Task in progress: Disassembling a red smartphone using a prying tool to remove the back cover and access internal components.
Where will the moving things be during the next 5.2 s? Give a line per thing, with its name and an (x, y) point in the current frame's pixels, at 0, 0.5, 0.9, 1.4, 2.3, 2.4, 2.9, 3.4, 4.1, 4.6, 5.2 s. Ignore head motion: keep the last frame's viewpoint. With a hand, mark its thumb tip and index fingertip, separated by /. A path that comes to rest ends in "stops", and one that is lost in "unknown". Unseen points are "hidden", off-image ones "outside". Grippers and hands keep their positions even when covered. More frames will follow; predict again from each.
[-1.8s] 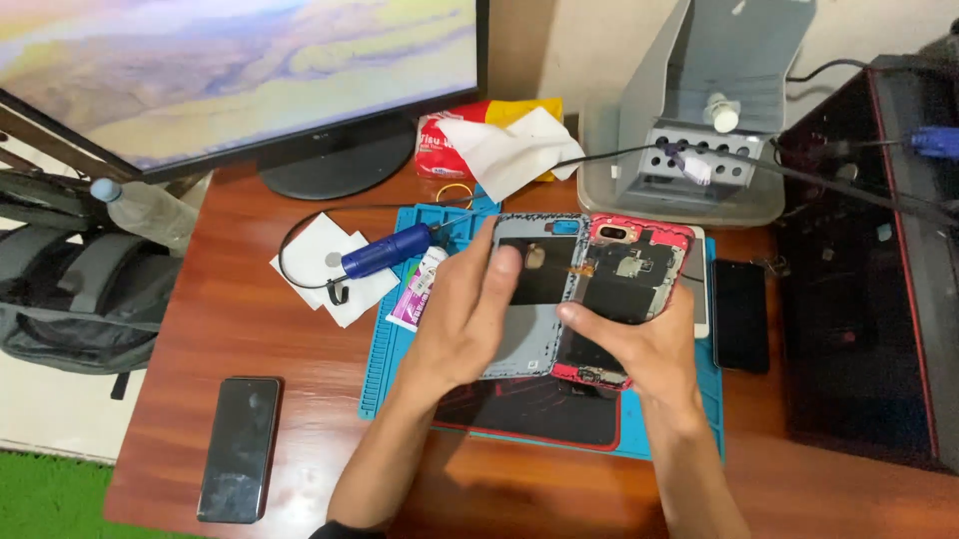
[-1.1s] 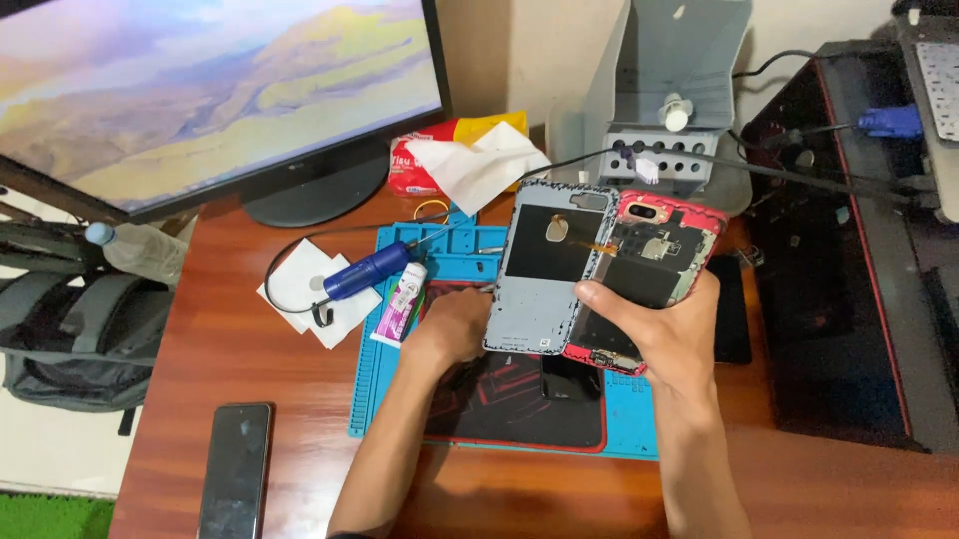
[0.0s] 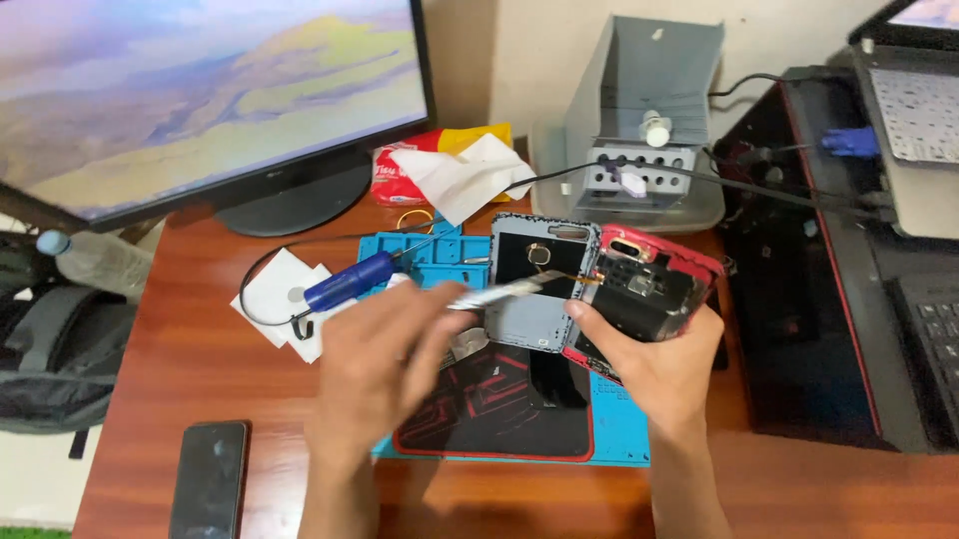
red smartphone body: (641, 299) (623, 302) (619, 305) (607, 314) (597, 312) (608, 308) (635, 295) (594, 304) (627, 298) (617, 303) (590, 302)
grey phone back cover: (539, 283) (525, 290) (519, 297) (508, 318) (505, 318) (515, 313) (539, 291) (486, 285) (470, 327) stops
silver precision screwdriver: (499, 293) (501, 301) (499, 301) (486, 306) (455, 301) (432, 277) (433, 263) (433, 262) (439, 290) (446, 286) (538, 306)
left hand: (464, 319)/(461, 289) (485, 313)/(474, 297) (480, 308)/(471, 296) (471, 312)/(451, 316) (424, 306)/(432, 304) (418, 296)/(410, 293) (480, 290)/(472, 283) (453, 263)/(452, 281) (433, 304)/(426, 299) (441, 300)/(433, 299) (518, 325)/(530, 299)
right hand: (575, 303)/(608, 285) (559, 309)/(593, 287) (556, 314)/(589, 287) (546, 329)/(570, 299) (540, 325)/(559, 296) (552, 319)/(578, 287) (569, 306)/(608, 270) (521, 308)/(545, 276) (618, 289)/(606, 257) (616, 322)/(590, 256) (589, 302)/(573, 250)

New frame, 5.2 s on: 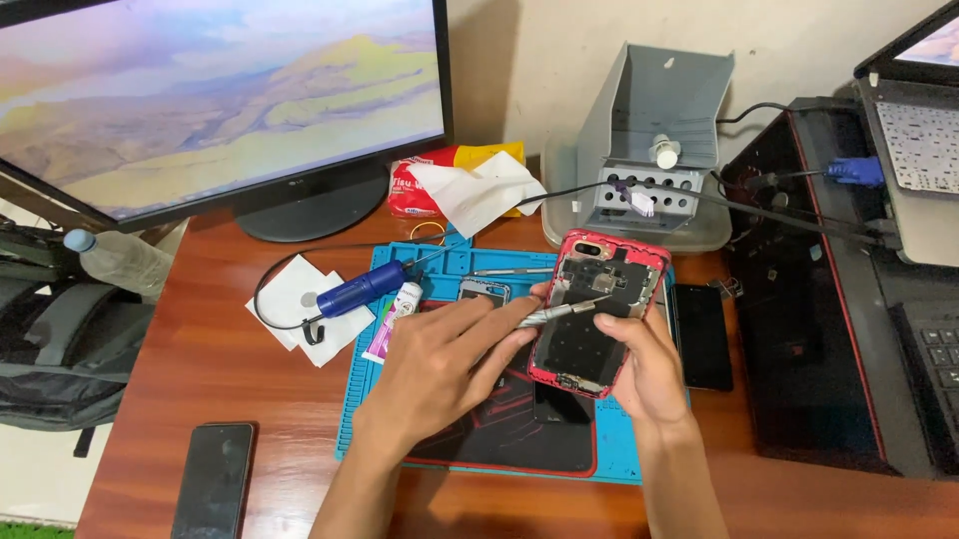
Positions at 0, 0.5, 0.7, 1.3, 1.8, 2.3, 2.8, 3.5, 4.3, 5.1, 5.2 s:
red smartphone body: (596, 313) (597, 315) (598, 313) (596, 315) (591, 306) (570, 313) (569, 314) (572, 310) (582, 311) (600, 303) (604, 300)
silver precision screwdriver: (547, 313) (544, 311) (543, 311) (543, 311) (537, 313) (516, 315) (506, 315) (508, 310) (519, 291) (511, 280) (507, 278)
left hand: (527, 330)/(539, 306) (521, 331)/(534, 298) (521, 331)/(534, 297) (521, 332)/(533, 297) (516, 330)/(526, 301) (511, 330)/(485, 333) (498, 332)/(493, 303) (500, 330)/(499, 299) (502, 308)/(503, 288) (487, 298)/(487, 282) (481, 298)/(484, 280)
right hand: (595, 313)/(581, 263) (597, 318)/(567, 267) (596, 318)/(569, 265) (594, 318)/(568, 267) (580, 307)/(566, 259) (565, 313)/(545, 270) (566, 310)/(549, 267) (569, 307)/(575, 268) (581, 302)/(591, 257) (597, 295)/(605, 247) (602, 295)/(607, 248)

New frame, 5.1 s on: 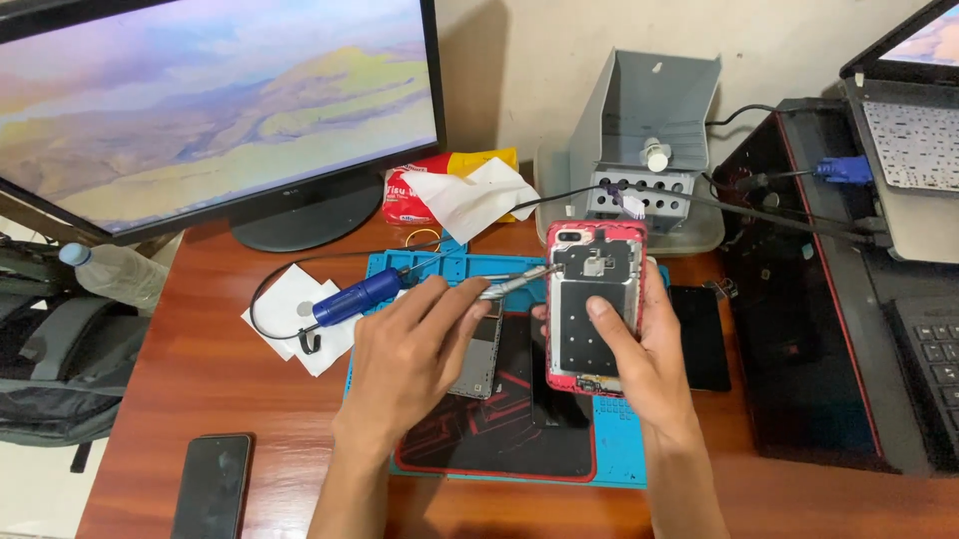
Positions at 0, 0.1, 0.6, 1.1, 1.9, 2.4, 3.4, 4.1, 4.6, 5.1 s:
red smartphone body: (595, 307) (599, 304) (597, 304) (596, 302) (587, 303) (573, 302) (577, 302) (584, 316) (588, 311) (596, 308)
left hand: (482, 304)/(481, 288) (476, 304)/(479, 286) (483, 307)/(486, 287) (485, 307)/(488, 286) (475, 305)/(491, 292) (477, 305)/(458, 315) (474, 312)/(458, 315) (484, 309)/(478, 297) (475, 311)/(472, 298) (471, 314)/(469, 300)
right hand: (592, 299)/(599, 251) (596, 298)/(601, 252) (590, 301)/(599, 255) (589, 299)/(596, 251) (581, 300)/(585, 256) (568, 302)/(571, 261) (574, 301)/(575, 265) (585, 306)/(592, 256) (586, 305)/(597, 255) (589, 304)/(603, 256)

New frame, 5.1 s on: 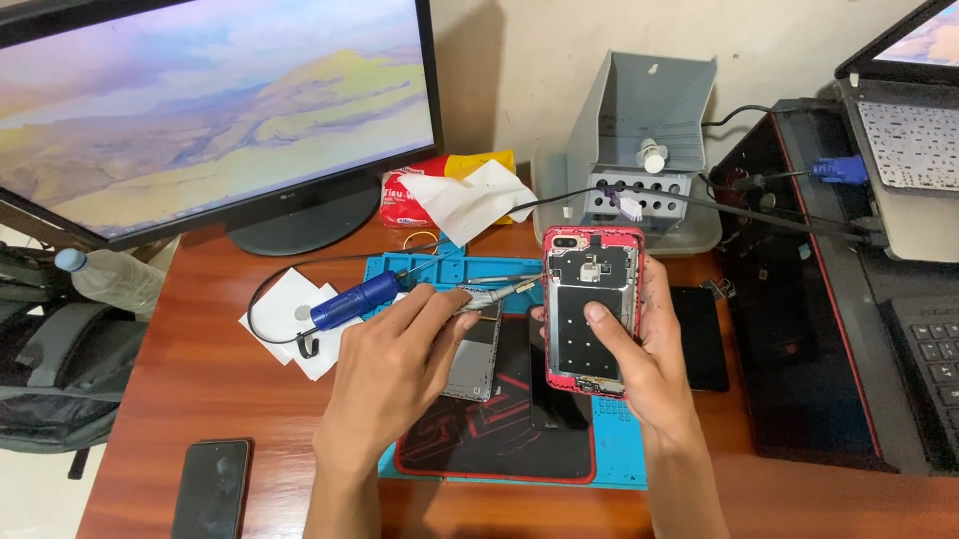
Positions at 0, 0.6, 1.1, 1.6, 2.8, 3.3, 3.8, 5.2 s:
red smartphone body: (593, 310) (581, 307) (576, 304) (589, 308) (604, 319) (595, 323) (600, 316) (570, 309)
silver precision screwdriver: (490, 296) (490, 296) (482, 298) (488, 291) (526, 309) (524, 314) (499, 290) (478, 294)
left hand: (469, 317)/(466, 302) (473, 316)/(463, 310) (476, 314)/(468, 275) (468, 312)/(454, 318) (495, 324)/(501, 309) (495, 322)/(500, 312) (476, 311)/(475, 299) (483, 308)/(463, 287)
right hand: (586, 305)/(600, 258) (575, 309)/(588, 260) (572, 310)/(585, 256) (585, 302)/(599, 252) (601, 299)/(598, 296) (585, 304)/(579, 297) (590, 302)/(655, 216) (566, 314)/(612, 238)

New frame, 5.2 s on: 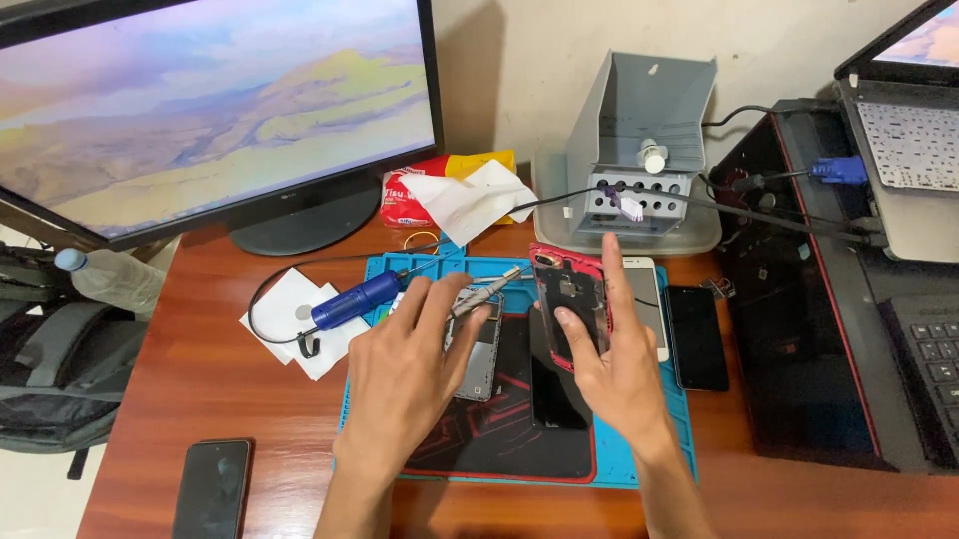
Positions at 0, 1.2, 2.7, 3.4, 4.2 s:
red smartphone body: (571, 310) (598, 319) (580, 313) (583, 313) (595, 332)
silver precision screwdriver: (479, 295) (497, 298) (479, 296) (484, 296) (513, 305)
left hand: (484, 308)/(464, 287) (484, 318)/(476, 307) (472, 312)/(465, 261) (480, 322)/(480, 264) (486, 320)/(484, 306)
right hand: (566, 315)/(612, 239) (585, 312)/(661, 217) (574, 309)/(622, 230) (576, 307)/(627, 228) (584, 312)/(591, 275)

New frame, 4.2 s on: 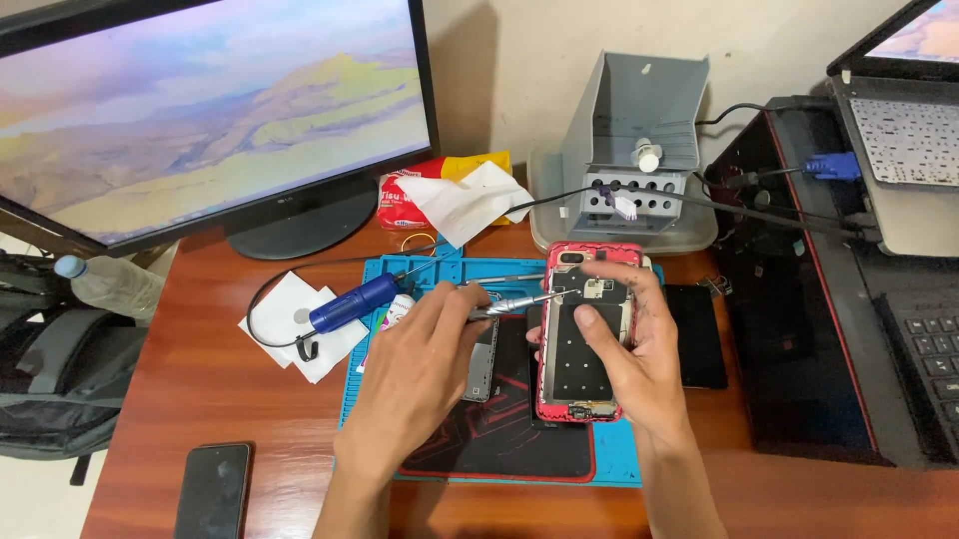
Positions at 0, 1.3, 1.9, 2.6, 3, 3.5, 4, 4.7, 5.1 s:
red smartphone body: (589, 331) (599, 327) (590, 323) (580, 322) (567, 313) (559, 322) stops
silver precision screwdriver: (508, 305) (532, 318) (515, 309) (510, 304) (499, 304) (484, 308) (484, 307) (493, 305) (491, 304)
left hand: (480, 320)/(478, 307) (506, 336)/(498, 336) (499, 331)/(491, 313) (493, 328)/(486, 315) (490, 322)/(478, 316) (490, 329)/(469, 265) (481, 327)/(466, 254) (476, 326)/(471, 312) (475, 325)/(470, 310)
right hand: (578, 311)/(585, 274) (591, 307)/(591, 298) (578, 307)/(620, 236) (567, 308)/(586, 278) (556, 312)/(566, 258) (551, 308)/(556, 274) (550, 308)/(554, 272) (552, 306)/(556, 268) (556, 306)/(562, 267)

